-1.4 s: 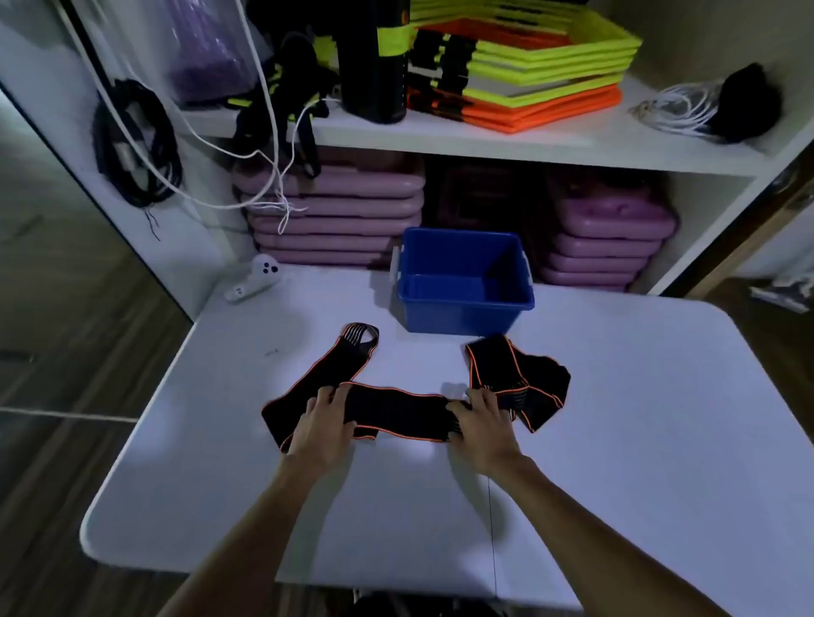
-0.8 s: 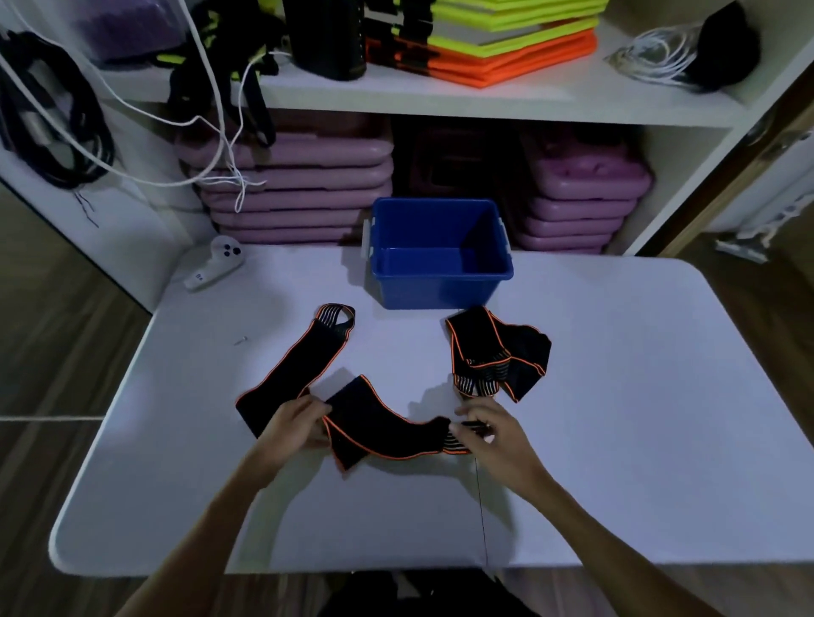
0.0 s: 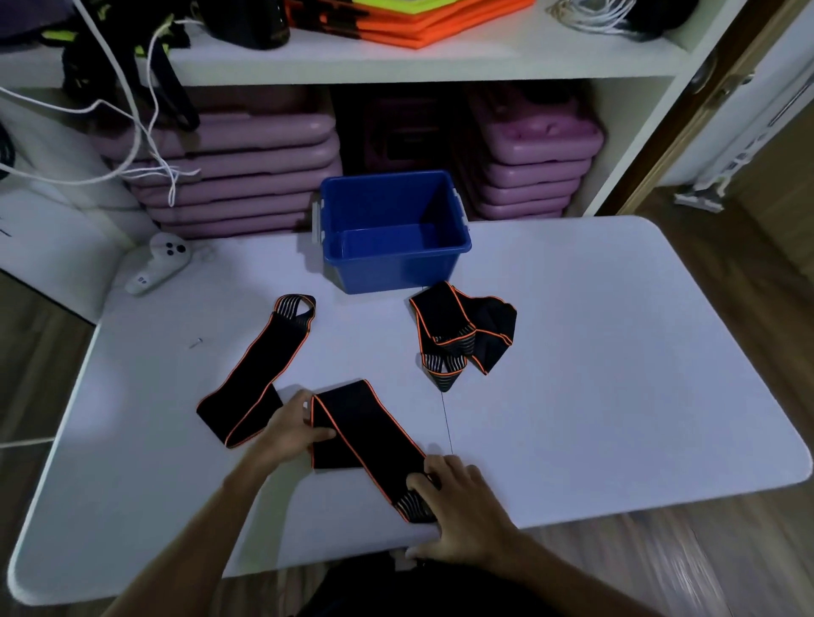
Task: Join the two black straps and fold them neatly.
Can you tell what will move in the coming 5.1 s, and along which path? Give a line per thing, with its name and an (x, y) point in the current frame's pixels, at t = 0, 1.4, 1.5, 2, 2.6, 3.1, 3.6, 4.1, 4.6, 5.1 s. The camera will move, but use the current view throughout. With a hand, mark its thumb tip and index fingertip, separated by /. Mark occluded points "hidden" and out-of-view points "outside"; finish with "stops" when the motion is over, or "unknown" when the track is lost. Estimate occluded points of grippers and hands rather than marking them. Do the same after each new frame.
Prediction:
black strap with orange edges: (371, 440) (396, 417) (403, 418) (407, 427) (405, 435) (405, 435) (405, 435) (422, 444) (444, 436) (374, 406)
black strap with orange edges: (252, 375) (252, 375) (252, 375) (255, 368) (264, 424) (300, 377) (400, 414) (416, 425) (438, 425) (370, 403)
left hand: (334, 437)/(321, 412) (329, 421)/(325, 394) (340, 436)/(336, 404) (288, 412)/(280, 391) (218, 474)/(203, 423) (230, 412)/(227, 365) (357, 414)/(354, 401) (345, 432)/(339, 418) (366, 441)/(359, 436) (308, 475)/(293, 484)
right hand: (409, 560)/(414, 490) (500, 398)/(519, 392) (491, 401)/(510, 386) (482, 406)/(491, 376) (321, 363)/(333, 335) (401, 352)/(398, 351) (517, 403)/(527, 407) (551, 397)/(541, 382) (567, 386)/(549, 376) (463, 301)/(444, 298)

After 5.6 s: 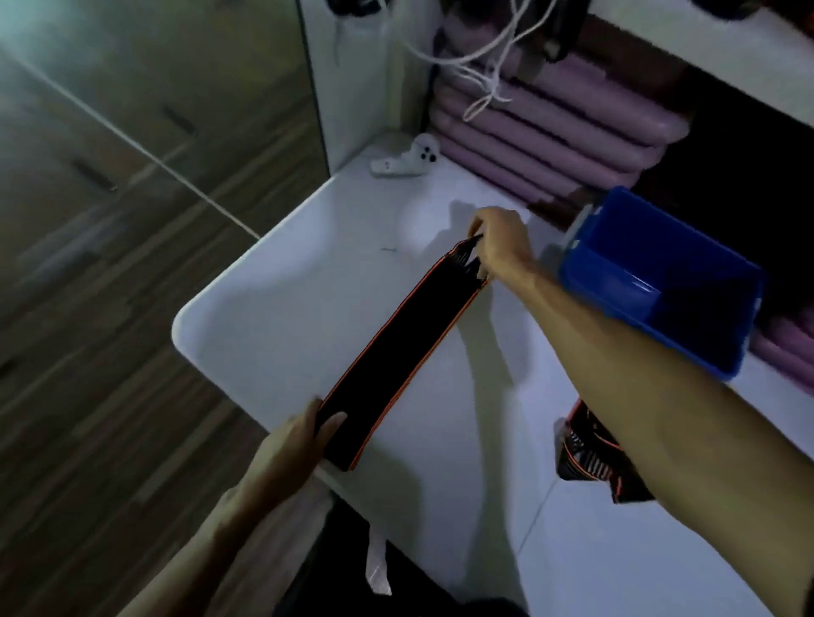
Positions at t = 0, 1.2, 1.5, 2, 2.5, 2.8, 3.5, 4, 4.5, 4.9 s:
black strap with orange edges: (402, 351) (446, 330) (446, 328) (445, 328) (446, 334) (446, 333) (447, 337) (451, 341) stops
black strap with orange edges: (399, 347) (449, 327) (449, 326) (447, 326) (449, 332) (448, 332) (450, 336) (455, 340) stops
left hand: (336, 420)/(323, 419) (423, 437)/(430, 411) (430, 435)/(435, 395) (439, 437)/(440, 395) (432, 419)/(427, 412) (435, 395)/(431, 398) (422, 428)/(421, 399) (422, 392)/(406, 406) (461, 335)/(461, 303) (450, 339)/(455, 321)
right hand: (494, 243)/(476, 245) (455, 437)/(456, 405) (452, 437)/(461, 402) (451, 443)/(451, 408) (455, 417)/(452, 415) (456, 394)/(452, 406) (454, 428)/(458, 400) (458, 400)/(457, 394) (461, 394)/(459, 377) (460, 390)/(457, 379)

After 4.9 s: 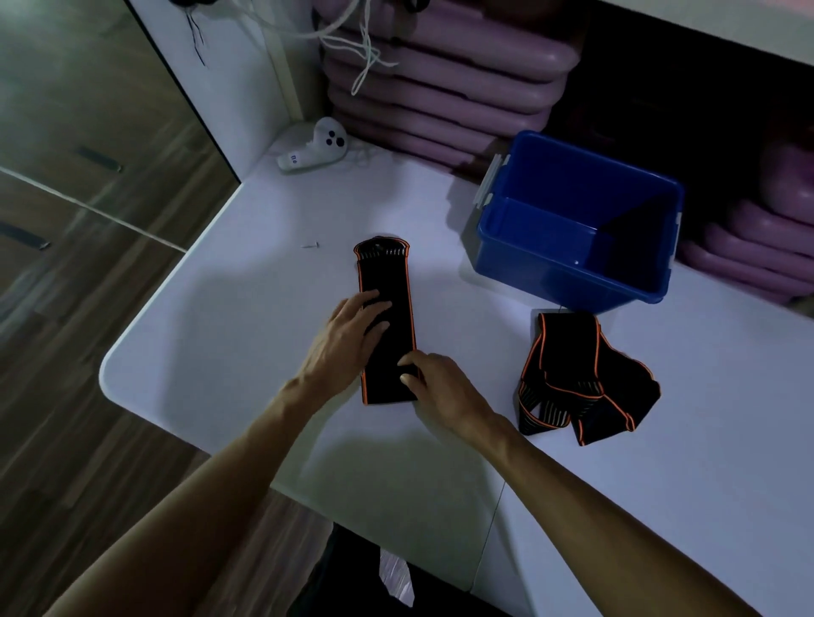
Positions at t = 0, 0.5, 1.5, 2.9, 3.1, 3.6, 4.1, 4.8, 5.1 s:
black strap with orange edges: (390, 324) (386, 319) (392, 317) (380, 324) (380, 322) (378, 352) (381, 347) (387, 355) (381, 355)
black strap with orange edges: (390, 322) (386, 317) (392, 314) (380, 321) (380, 320) (378, 350) (380, 345) (387, 353) (381, 352)
left hand: (381, 322)/(384, 303) (375, 400)/(371, 366) (393, 346)/(392, 338) (363, 336)/(358, 331) (363, 329)/(355, 321) (364, 363)/(362, 352) (374, 376)/(366, 348) (374, 320)/(381, 323) (383, 337)/(369, 295)
right hand: (404, 372)/(400, 361) (395, 391)/(401, 364) (410, 357)/(405, 346) (393, 328)/(403, 329) (391, 322)/(400, 308) (397, 358)/(391, 346) (397, 375)/(394, 337) stops

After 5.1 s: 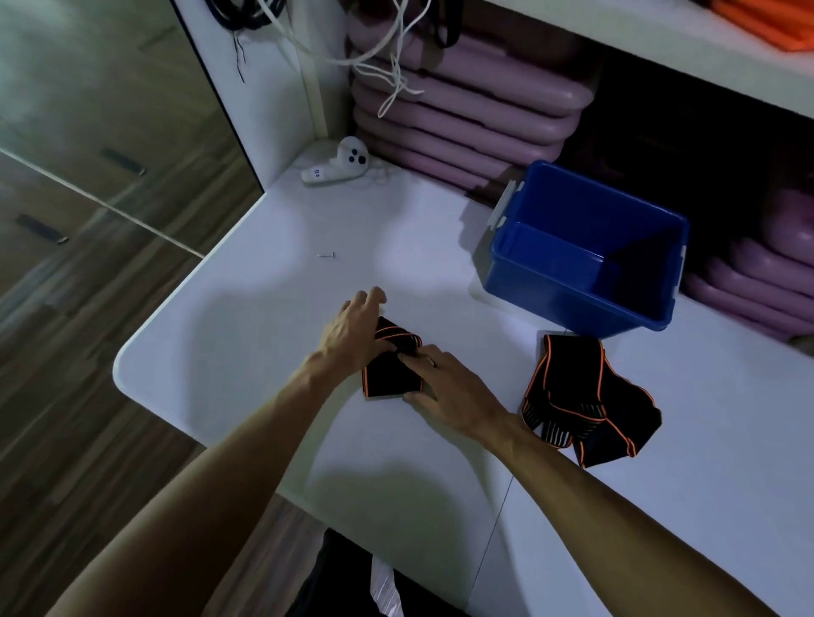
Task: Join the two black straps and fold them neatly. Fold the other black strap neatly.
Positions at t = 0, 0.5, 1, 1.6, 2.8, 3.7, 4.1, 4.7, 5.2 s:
black strap with orange edges: (389, 364) (387, 362) (386, 361) (386, 361) (389, 357) (403, 356) (498, 321) (499, 312) (499, 312)
black strap with orange edges: (389, 361) (387, 359) (386, 359) (386, 359) (389, 354) (403, 354) (499, 318) (500, 309) (500, 309)
left hand: (392, 347)/(381, 305) (378, 323)/(373, 311) (393, 333)/(382, 313) (368, 323)/(371, 318) (383, 407)/(378, 368) (388, 370)/(391, 340) unknown
right hand: (404, 390)/(399, 350) (406, 397)/(401, 355) (407, 391)/(401, 353) (408, 389)/(399, 350) (405, 387)/(398, 347) (414, 375)/(419, 349) (504, 339)/(509, 319) (553, 381)/(566, 356) (582, 474)/(577, 450)

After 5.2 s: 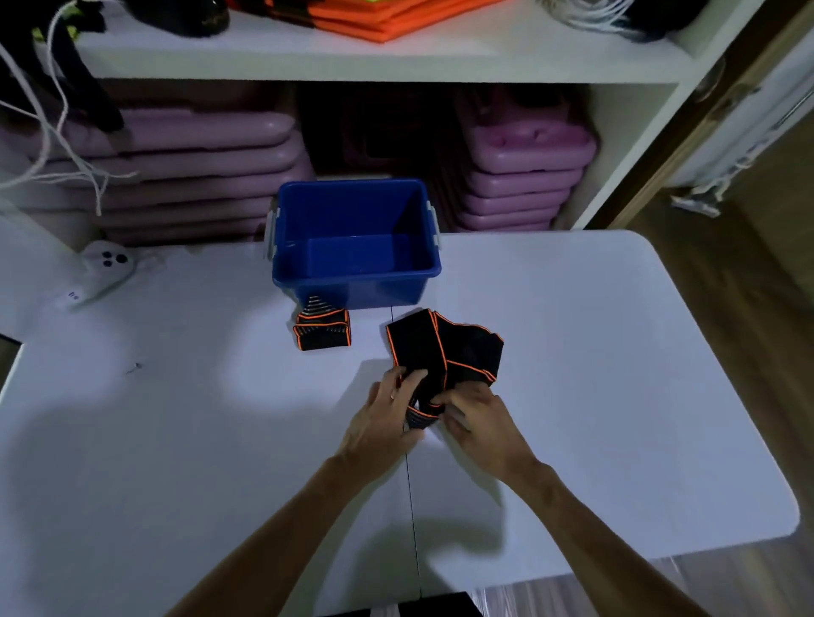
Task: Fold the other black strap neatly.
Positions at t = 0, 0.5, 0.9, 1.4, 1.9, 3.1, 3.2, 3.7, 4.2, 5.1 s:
black strap with orange edges: (441, 360) (433, 376) (410, 375) (389, 420) (384, 434) (361, 451) (360, 451) (325, 443) (282, 435) (294, 440)
left hand: (422, 424)/(421, 379) (413, 479)/(401, 436) (321, 458)/(336, 434) (290, 499)/(297, 471) (243, 473)/(260, 449) (231, 429)/(243, 410) (226, 426)/(237, 406) (203, 406)/(216, 395) (189, 365)/(152, 386) (203, 445)/(231, 393)
right hand: (447, 418)/(435, 401) (449, 402)/(473, 349) (460, 415)/(471, 377) (457, 422)/(458, 350) (494, 398)/(473, 378) (440, 479)/(449, 459) (450, 479)/(457, 459) (390, 520)/(396, 420) (343, 531)/(343, 456) (380, 512)/(355, 455)

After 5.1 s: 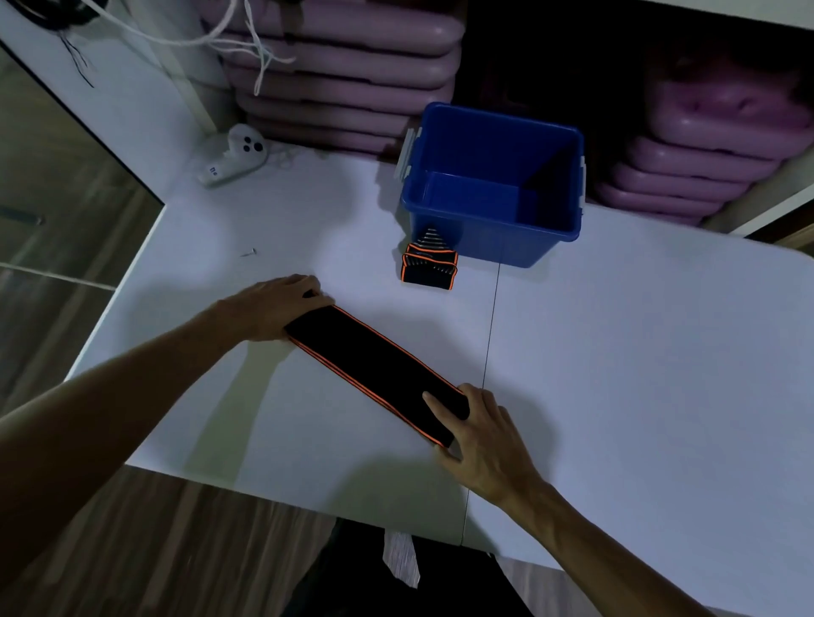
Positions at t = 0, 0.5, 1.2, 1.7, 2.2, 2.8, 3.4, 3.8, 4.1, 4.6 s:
left hand: (297, 340)/(330, 302) (279, 324)/(322, 296) (433, 465)/(418, 423) (445, 452)/(424, 436) (378, 345)/(349, 319) (396, 376)/(383, 362) (447, 451)/(428, 426) (440, 455)/(425, 422) (440, 451)/(434, 434) (440, 451)/(430, 426)
right hand: (443, 456)/(432, 396) (436, 450)/(432, 401) (451, 425)/(422, 397) (460, 446)/(442, 422) (433, 459)/(428, 408) (443, 457)/(431, 413) (468, 422)/(437, 410) (465, 419)/(439, 403) (451, 433)/(471, 445) (454, 437)/(438, 423)

